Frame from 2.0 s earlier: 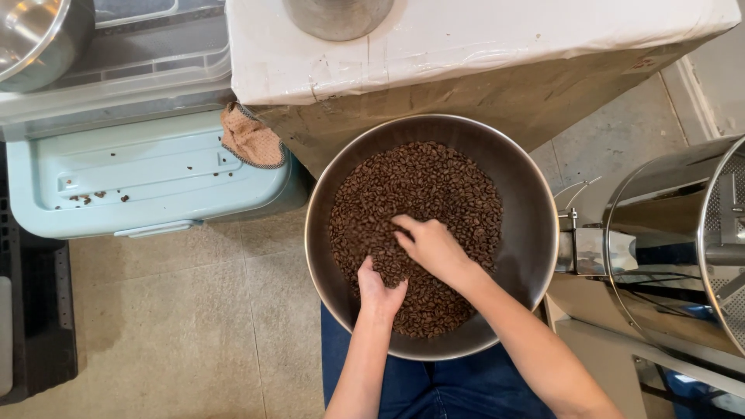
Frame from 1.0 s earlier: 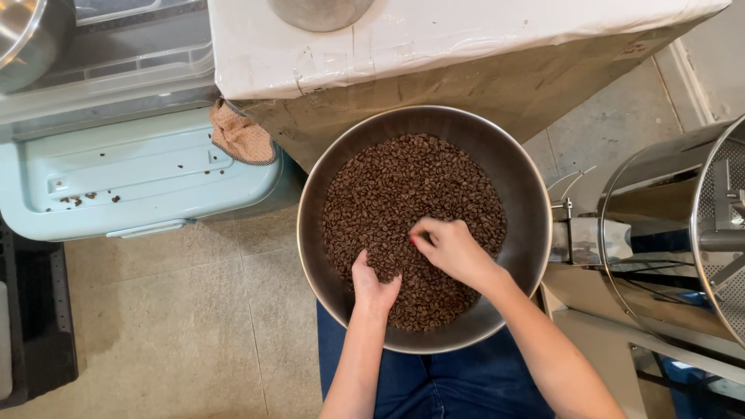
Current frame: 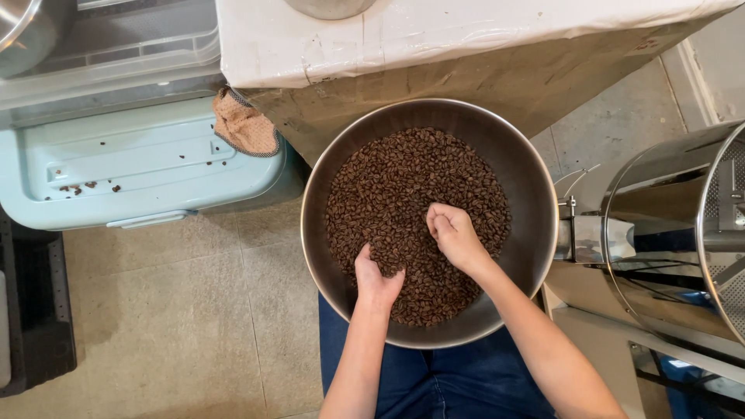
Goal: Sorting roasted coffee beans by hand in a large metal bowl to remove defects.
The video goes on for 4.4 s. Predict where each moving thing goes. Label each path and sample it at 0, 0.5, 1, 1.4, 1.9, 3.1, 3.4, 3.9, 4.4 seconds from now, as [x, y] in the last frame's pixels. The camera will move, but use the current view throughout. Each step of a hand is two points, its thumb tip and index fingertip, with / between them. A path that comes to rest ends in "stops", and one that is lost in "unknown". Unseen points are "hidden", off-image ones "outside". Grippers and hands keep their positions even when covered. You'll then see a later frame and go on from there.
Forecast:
handful of roasted coffee beans: [389, 256] [388, 256] [393, 254] [397, 249] [394, 249] [400, 246] [395, 246] hidden hidden
left hand: [378, 240]/[388, 227] [379, 236]/[389, 227] [382, 238]/[393, 225] [380, 229]/[398, 216] [377, 228]/[398, 216] [376, 226]/[404, 211] [377, 229]/[396, 209] [360, 243]/[354, 239] [360, 209]/[366, 232]
right hand: [439, 223]/[431, 235] [408, 250]/[396, 247] [419, 268]/[415, 267] [429, 259]/[425, 259] [415, 254]/[405, 247] [442, 247]/[428, 252] [459, 240]/[444, 238] [482, 239]/[467, 236] [469, 241]/[454, 240]

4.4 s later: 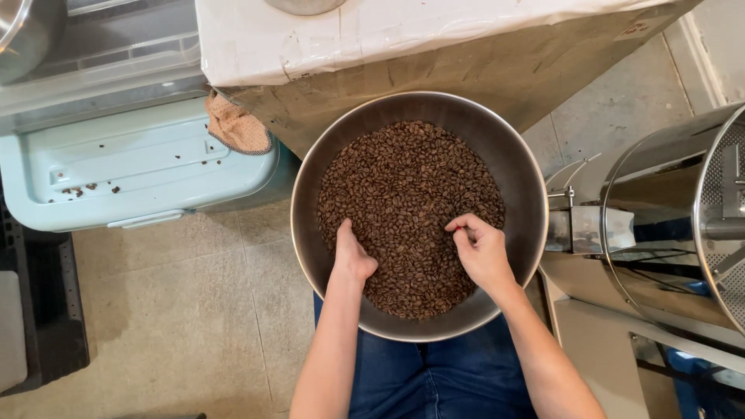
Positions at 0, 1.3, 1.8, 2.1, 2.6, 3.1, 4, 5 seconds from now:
left hand: [351, 201]/[360, 225] [357, 218]/[382, 220] [363, 219]/[384, 215] [364, 217]/[383, 214] [368, 216]/[385, 210] [372, 217]/[387, 206] [367, 209]/[385, 205] [368, 207]/[384, 206]
right hand: [463, 232]/[448, 231] [451, 240]/[440, 247] [443, 235]/[430, 236] [439, 235]/[427, 233] [418, 227]/[411, 221] [434, 230]/[432, 221] [438, 237]/[437, 226] [412, 236]/[407, 229]

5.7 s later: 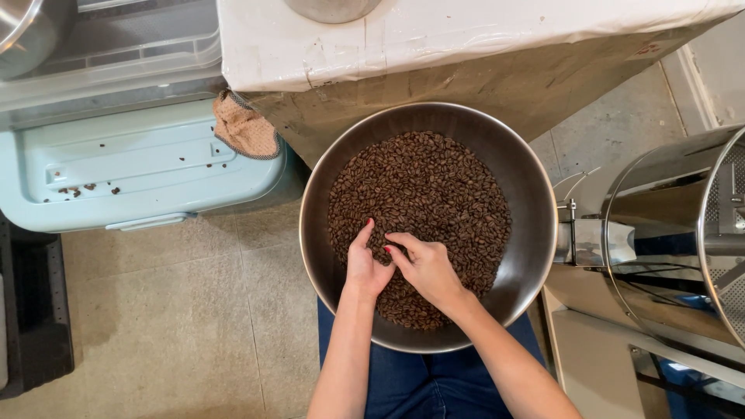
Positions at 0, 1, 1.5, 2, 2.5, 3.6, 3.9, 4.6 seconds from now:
left hand: [371, 221]/[390, 218] [372, 221]/[393, 219] [374, 221]/[389, 216] [369, 221]/[371, 215] [369, 191]/[363, 214] [366, 206]/[382, 216] [369, 206]/[387, 207] [374, 203]/[390, 203]
right hand: [395, 248]/[386, 243] [393, 244]/[389, 242] [441, 224]/[431, 233] [464, 198]/[451, 195] [470, 216]/[456, 210] [434, 234]/[427, 231] [415, 230]/[408, 226] [435, 226]/[424, 238]

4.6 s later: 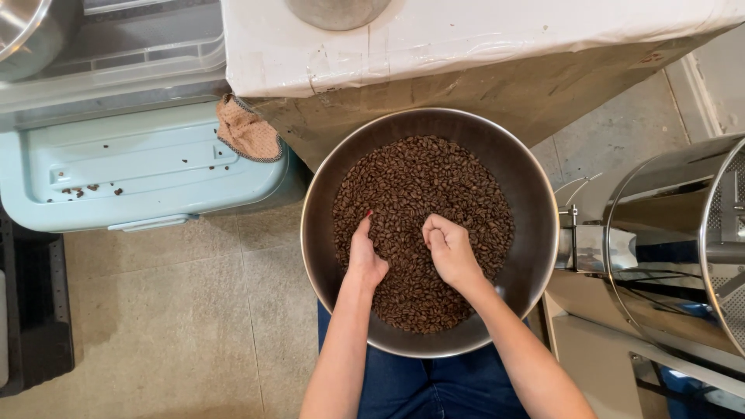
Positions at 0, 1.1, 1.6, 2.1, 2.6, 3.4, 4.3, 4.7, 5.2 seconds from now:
right hand: [436, 233]/[425, 245] [460, 236]/[450, 244] [420, 227]/[409, 222] [400, 233]/[390, 228] [442, 228]/[429, 235] [414, 228]/[409, 229] [414, 239]/[403, 235] [395, 235]/[389, 230] [391, 234]/[389, 233]

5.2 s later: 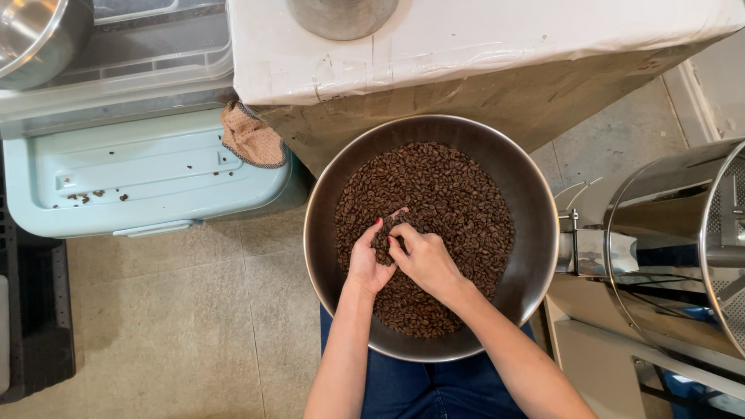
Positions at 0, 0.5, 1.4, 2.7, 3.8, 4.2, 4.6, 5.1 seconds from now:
left hand: [382, 217]/[400, 210] [383, 218]/[406, 208] [379, 218]/[403, 207] [373, 220]/[399, 207] [401, 201]/[394, 216] [401, 204]/[394, 219] [397, 213]/[402, 217] [391, 217]/[406, 215]
right hand: [392, 238]/[390, 237] [454, 236]/[446, 243] [431, 236]/[421, 233] [398, 271]/[389, 262] [470, 246]/[461, 244] [440, 252]/[430, 249] [432, 248]/[425, 246] [450, 239]/[437, 244]

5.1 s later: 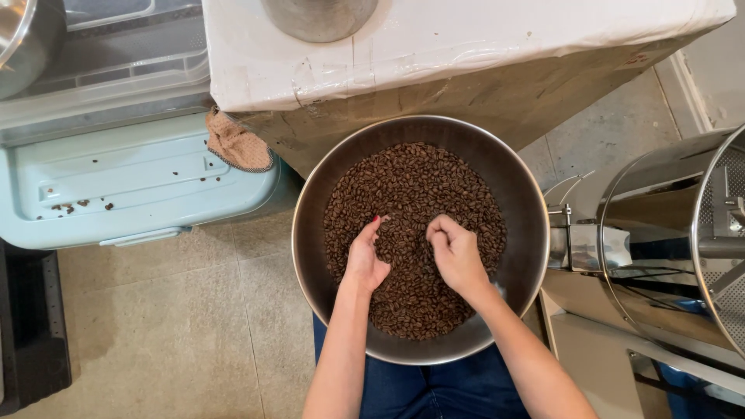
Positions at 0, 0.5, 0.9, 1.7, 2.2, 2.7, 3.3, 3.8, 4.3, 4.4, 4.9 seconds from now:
left hand: [381, 217]/[396, 214] [381, 218]/[398, 213] [378, 219]/[396, 212] [385, 224]/[399, 225] [388, 227]/[398, 229] [387, 227]/[399, 229] [389, 225]/[401, 227] stops
right hand: [440, 237]/[427, 243] [416, 230]/[409, 230] [455, 230]/[447, 235] [466, 246]/[454, 243] [468, 251]/[456, 248] [459, 259]/[449, 255] [413, 286]/[410, 284] [404, 257]/[396, 253] [417, 248]/[407, 245] [421, 246]/[410, 243] [458, 247]/[450, 251]

